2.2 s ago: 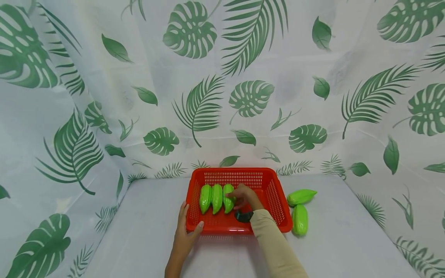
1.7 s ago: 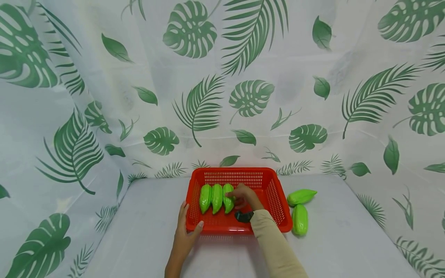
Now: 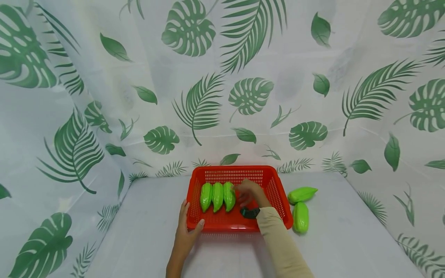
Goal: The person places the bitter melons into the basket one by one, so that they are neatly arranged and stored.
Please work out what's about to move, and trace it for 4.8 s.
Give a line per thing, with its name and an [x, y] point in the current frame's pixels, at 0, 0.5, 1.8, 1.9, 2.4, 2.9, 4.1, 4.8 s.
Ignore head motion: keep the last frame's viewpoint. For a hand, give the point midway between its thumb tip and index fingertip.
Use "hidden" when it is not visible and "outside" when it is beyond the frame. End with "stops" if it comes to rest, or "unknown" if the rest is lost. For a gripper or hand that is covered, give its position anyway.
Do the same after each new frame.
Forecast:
green bitter melon: [300, 217] [300, 217] [300, 217] [300, 217] [300, 217] [300, 215] [312, 217] [304, 205]
right hand: [242, 187] [244, 181] [304, 181] [310, 185] [317, 208] [308, 218] [320, 221] [319, 209]

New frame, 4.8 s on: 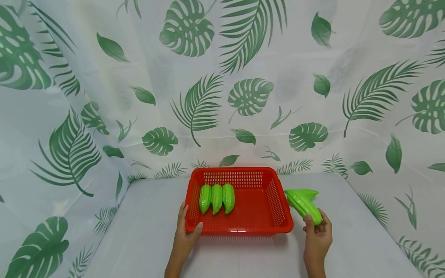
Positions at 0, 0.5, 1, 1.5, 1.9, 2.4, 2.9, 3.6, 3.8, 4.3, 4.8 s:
green bitter melon: [305, 208] [308, 214] [309, 226] [302, 219] [300, 213] [294, 206] [286, 201] [270, 189] [266, 188] [259, 188] [250, 189]
right hand: [320, 211] [329, 210] [325, 209] [313, 203] [311, 202] [304, 195] [295, 193] [278, 184] [275, 183] [268, 184] [256, 186]

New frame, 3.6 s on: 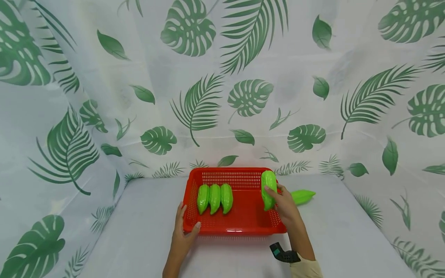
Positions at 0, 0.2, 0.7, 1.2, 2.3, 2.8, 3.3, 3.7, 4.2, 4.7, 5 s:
green bitter melon: [268, 189] [265, 189] [257, 189] [249, 189] [238, 198] stops
right hand: [277, 184] [273, 184] [266, 185] [254, 186] [245, 194] stops

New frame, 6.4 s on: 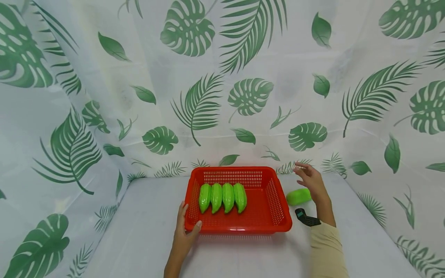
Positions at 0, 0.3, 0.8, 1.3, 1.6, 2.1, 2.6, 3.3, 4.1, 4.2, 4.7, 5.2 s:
green bitter melon: [300, 196] [300, 196] [300, 196] [301, 197] [301, 197] [298, 196] [306, 187] [308, 175] [289, 172] [286, 172] [270, 175] [259, 186]
right hand: [301, 166] [317, 173] [318, 188] [314, 195] [312, 197] [310, 196] [315, 186] [312, 173] [294, 165] [293, 163] [279, 169] [264, 181]

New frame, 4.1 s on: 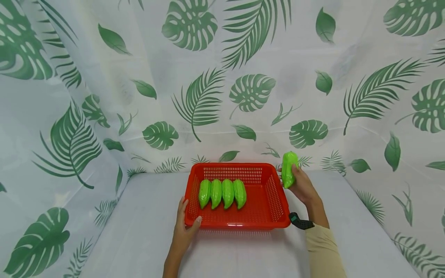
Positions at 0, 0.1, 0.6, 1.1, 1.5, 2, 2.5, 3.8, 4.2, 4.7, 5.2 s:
green bitter melon: [289, 169] [287, 168] [270, 172] [259, 182] [256, 187] [252, 193] stops
right hand: [294, 162] [294, 160] [279, 165] [264, 177] [261, 184] [258, 188] [257, 189] [257, 191] [258, 191] [261, 184] unknown

